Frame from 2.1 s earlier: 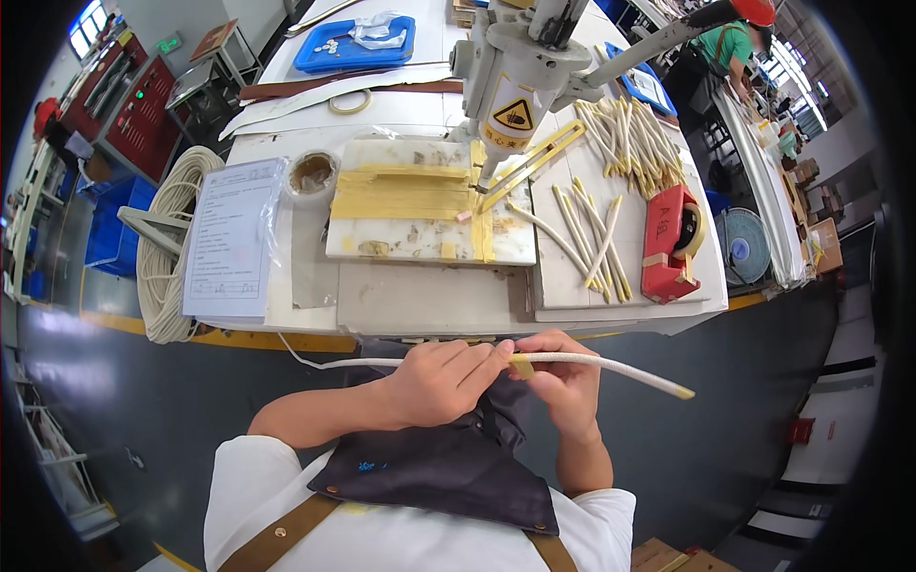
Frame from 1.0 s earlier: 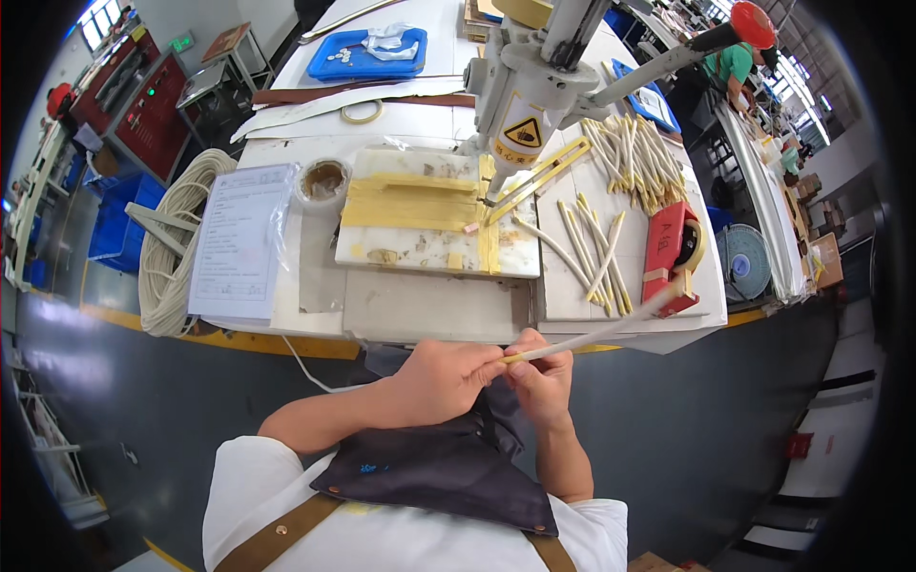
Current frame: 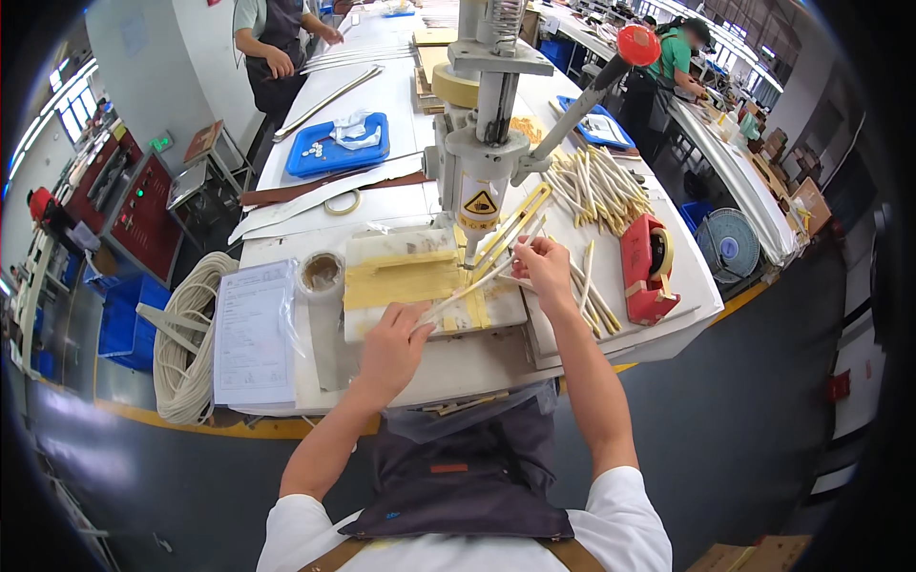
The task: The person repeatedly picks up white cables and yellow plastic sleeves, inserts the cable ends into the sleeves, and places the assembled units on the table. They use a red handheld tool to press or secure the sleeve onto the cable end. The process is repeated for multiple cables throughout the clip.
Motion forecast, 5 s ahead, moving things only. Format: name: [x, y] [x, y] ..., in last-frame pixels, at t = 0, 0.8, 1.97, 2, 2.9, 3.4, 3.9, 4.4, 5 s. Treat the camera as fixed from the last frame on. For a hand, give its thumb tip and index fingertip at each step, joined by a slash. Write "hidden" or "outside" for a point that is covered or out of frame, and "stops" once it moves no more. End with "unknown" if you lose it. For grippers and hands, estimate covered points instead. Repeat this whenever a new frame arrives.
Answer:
long white cord: [447, 302] [448, 301] [458, 291] [457, 292] [456, 288] [454, 288] [446, 296] [422, 278] [420, 277]
press lever with red knob: [585, 100] [585, 100] [585, 100] [585, 100] [585, 100] [585, 100] [573, 224] [586, 106] [577, 109]
short white cord piece with taped ends: hidden hidden hidden hidden hidden hidden hidden [511, 233] [520, 216]
left hand: [428, 323]/[428, 311] [428, 326]/[428, 319] [436, 317]/[440, 306] [437, 316]/[440, 305] [439, 309]/[441, 303] [442, 307]/[447, 301] [434, 309]/[440, 304] [427, 289]/[416, 285] [424, 289]/[416, 290]
right hand: [517, 245]/[515, 246] [515, 243]/[519, 231] [498, 251]/[508, 243] [498, 251]/[509, 243] [498, 249]/[506, 246] [632, 127]/[600, 118] [644, 307]/[609, 314] [649, 20]/[593, 29] [484, 277]/[473, 272]

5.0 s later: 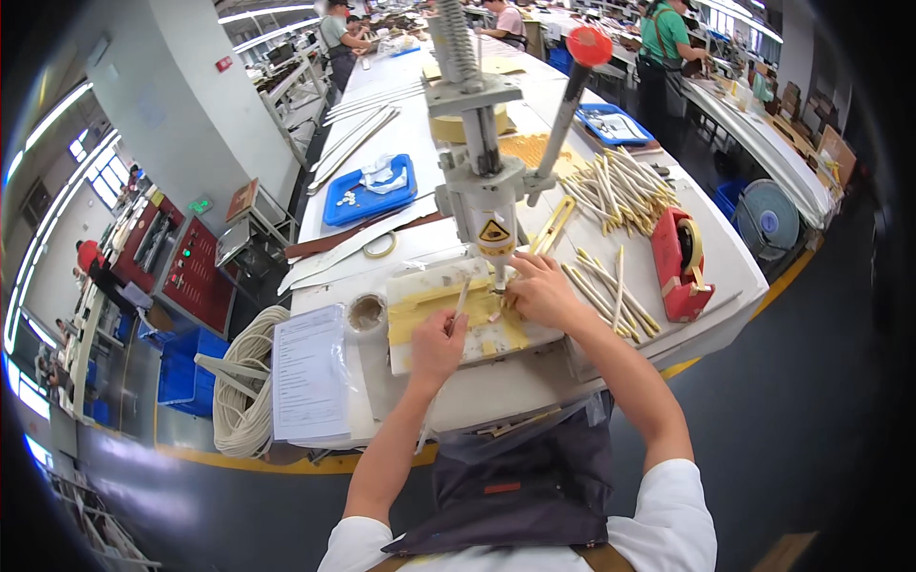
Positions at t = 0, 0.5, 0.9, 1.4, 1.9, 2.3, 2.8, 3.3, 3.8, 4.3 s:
long white cord: [459, 306] [461, 310] [454, 338] [445, 358] [455, 374] [442, 378] [450, 372] [470, 411] [428, 343] [431, 344]
short white cord piece with taped ends: [548, 233] [591, 260] [560, 343] [503, 403] [502, 409] [527, 365] [638, 289] stops
left hand: [465, 317]/[457, 319] [465, 320]/[457, 320] [474, 342]/[479, 337] [466, 347]/[478, 343] [465, 346]/[482, 347] [449, 347]/[470, 352] [447, 374]/[459, 367] [459, 423]/[465, 416] [385, 362]/[381, 357] [387, 368]/[387, 361]
right hand: [521, 298]/[511, 294] [594, 288]/[589, 282] [580, 393]/[579, 386] [523, 452]/[514, 449] [510, 468]/[521, 455] [569, 402]/[583, 399] [646, 311]/[651, 302] [491, 408]/[486, 394] [499, 338]/[501, 332] [504, 335]/[501, 326]

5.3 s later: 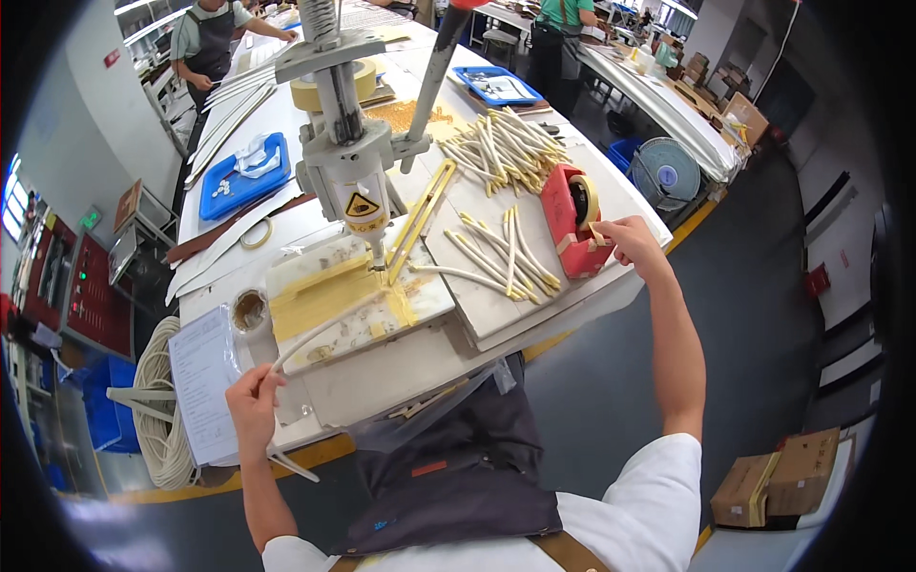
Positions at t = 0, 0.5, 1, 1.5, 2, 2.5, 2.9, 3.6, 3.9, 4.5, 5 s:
long white cord: [315, 333] [425, 356] [448, 350] [463, 367] [473, 380] [487, 388] [489, 391] [489, 390] [495, 391] [486, 377] [456, 365]
strip of yellow tape: [597, 232] [604, 243] [616, 266] [448, 391] [448, 401] [469, 400] [474, 413] [463, 402] [466, 404] [457, 390] [440, 392]
left hand: [273, 375]/[278, 370] [376, 398]/[385, 393] [403, 386]/[417, 374] [437, 398]/[443, 378] [438, 405]/[444, 397] [467, 417]/[456, 405] [468, 423]/[473, 449] [446, 419]/[441, 394] [456, 414]/[458, 419] [442, 408]/[443, 399] [426, 400]/[443, 410]
right hand: [597, 226]/[599, 242] [619, 248]/[606, 247] [622, 274]/[614, 282] [452, 393]/[467, 397] [456, 405]/[465, 396] [477, 384]/[469, 378] [471, 402]/[474, 336] [478, 411]/[466, 394] [474, 395]/[465, 392] [460, 402]/[457, 380] [446, 393]/[428, 393]

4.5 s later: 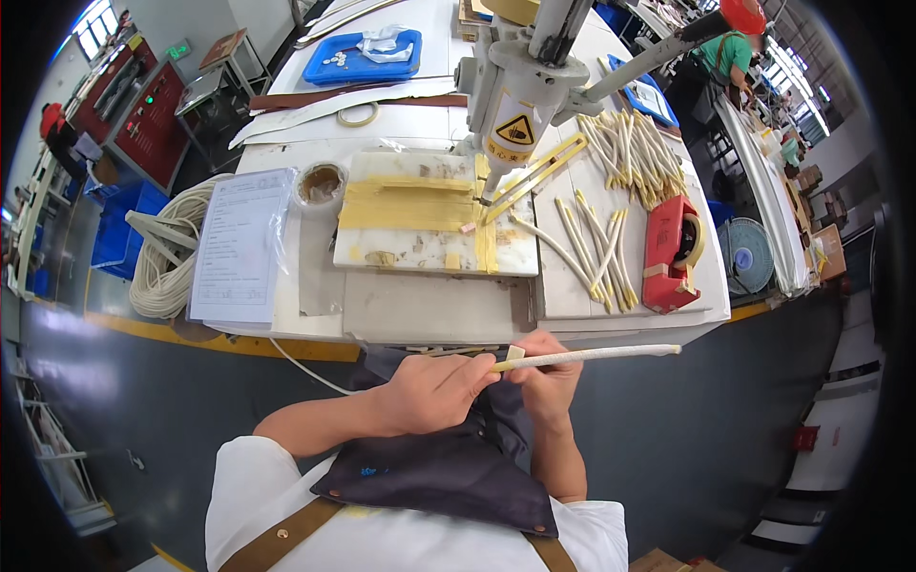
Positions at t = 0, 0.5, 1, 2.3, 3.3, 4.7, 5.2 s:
long white cord: [544, 359] [525, 335] [476, 258] [452, 232] [460, 228] [433, 221] [422, 211]
press lever with red knob: [658, 56] [658, 56] [658, 56] [658, 56] [658, 56] [660, 82] [656, 53]
left hand: [490, 371]/[497, 362] [478, 355]/[486, 372] [430, 289]/[435, 273] [414, 260]/[430, 242] [417, 258]/[443, 234] [416, 244]/[432, 219] [413, 235]/[413, 208]
right hand: [504, 371]/[510, 348] [503, 358]/[483, 350] [550, 223]/[530, 225] [510, 186]/[530, 190] [514, 177]/[537, 182] [767, 58]/[707, 45] [543, 186]/[543, 162]

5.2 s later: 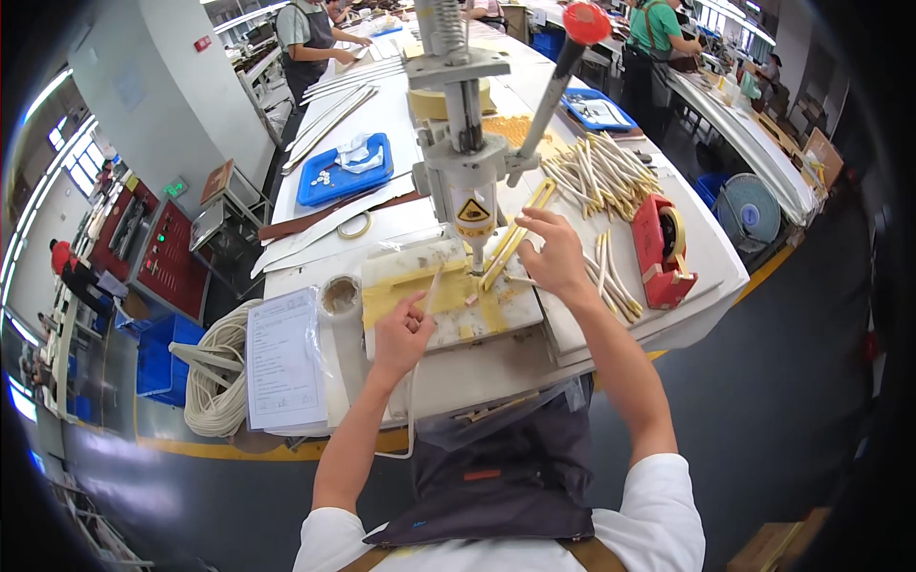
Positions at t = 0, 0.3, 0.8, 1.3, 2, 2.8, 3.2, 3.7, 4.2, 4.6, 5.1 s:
long white cord: [431, 296] [430, 295] [422, 296] [435, 327] [402, 326] [403, 325] [385, 322] [542, 387] [557, 358] [549, 363] [557, 374]
short white cord piece with taped ends: [515, 233] [525, 223] [525, 245] [569, 275] stops
strip of yellow tape: hidden hidden hidden hidden hidden hidden hidden [679, 263] [678, 276] [634, 347] [528, 394]
left hand: [429, 319]/[423, 295] [428, 319]/[422, 295] [423, 317]/[418, 295] [441, 341]/[441, 323] [356, 344]/[354, 339] [358, 343]/[358, 338] [347, 360]/[349, 358] [488, 412]/[495, 414] [506, 392]/[511, 393] [512, 388]/[519, 384] [520, 402]/[523, 390]
right hand: [524, 241]/[517, 220] [498, 283]/[485, 274] [518, 285]/[517, 282] [564, 307]/[566, 284] [470, 318]/[475, 309] [474, 321]/[475, 305] [697, 250]/[700, 240] [689, 263]/[680, 267] [680, 294]/[671, 299] [621, 367]/[613, 380] [533, 397]/[548, 401]

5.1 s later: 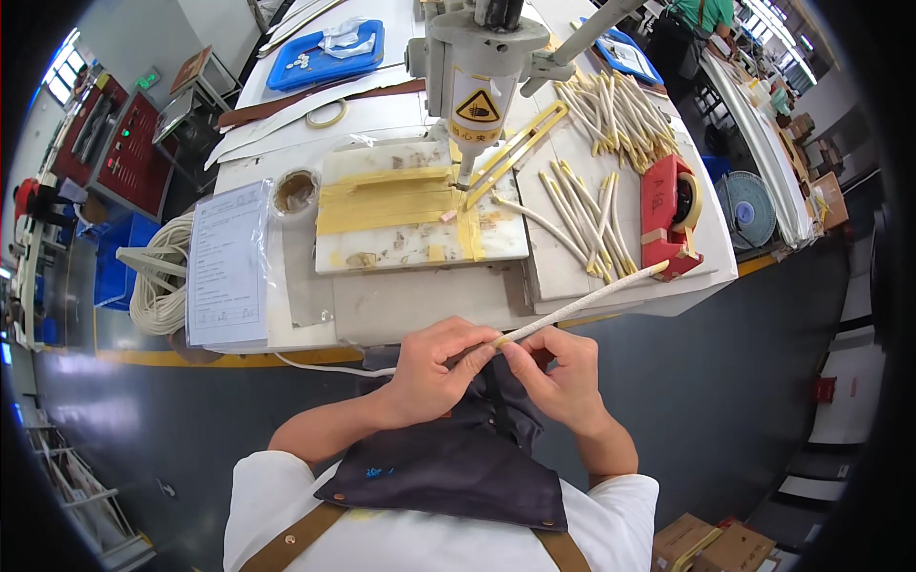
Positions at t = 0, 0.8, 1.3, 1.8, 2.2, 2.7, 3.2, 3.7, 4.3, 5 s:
long white cord: [537, 326] [554, 346] [552, 361] [556, 365] [542, 364] [506, 326] [453, 254] [434, 218] [437, 220] [447, 213]
strip of yellow tape: [499, 343] [524, 364] [526, 387] [524, 375] [510, 377] [480, 337] hidden hidden hidden hidden
left hand: [489, 351]/[495, 336] [520, 376]/[512, 366] [517, 386]/[514, 417] [493, 379]/[504, 362] [491, 379]/[493, 396] [471, 352]/[472, 329] [418, 287]/[419, 278] [413, 236]/[415, 229] [409, 252]/[418, 233] [408, 252]/[425, 227]
right hand: [506, 348]/[521, 355] [537, 357]/[542, 348] [525, 373]/[552, 306] [525, 392]/[523, 359] [508, 380]/[510, 369] [540, 299]/[516, 294] [530, 195]/[532, 175] [502, 155]/[526, 136] [499, 166]/[508, 154] [497, 166]/[506, 155]

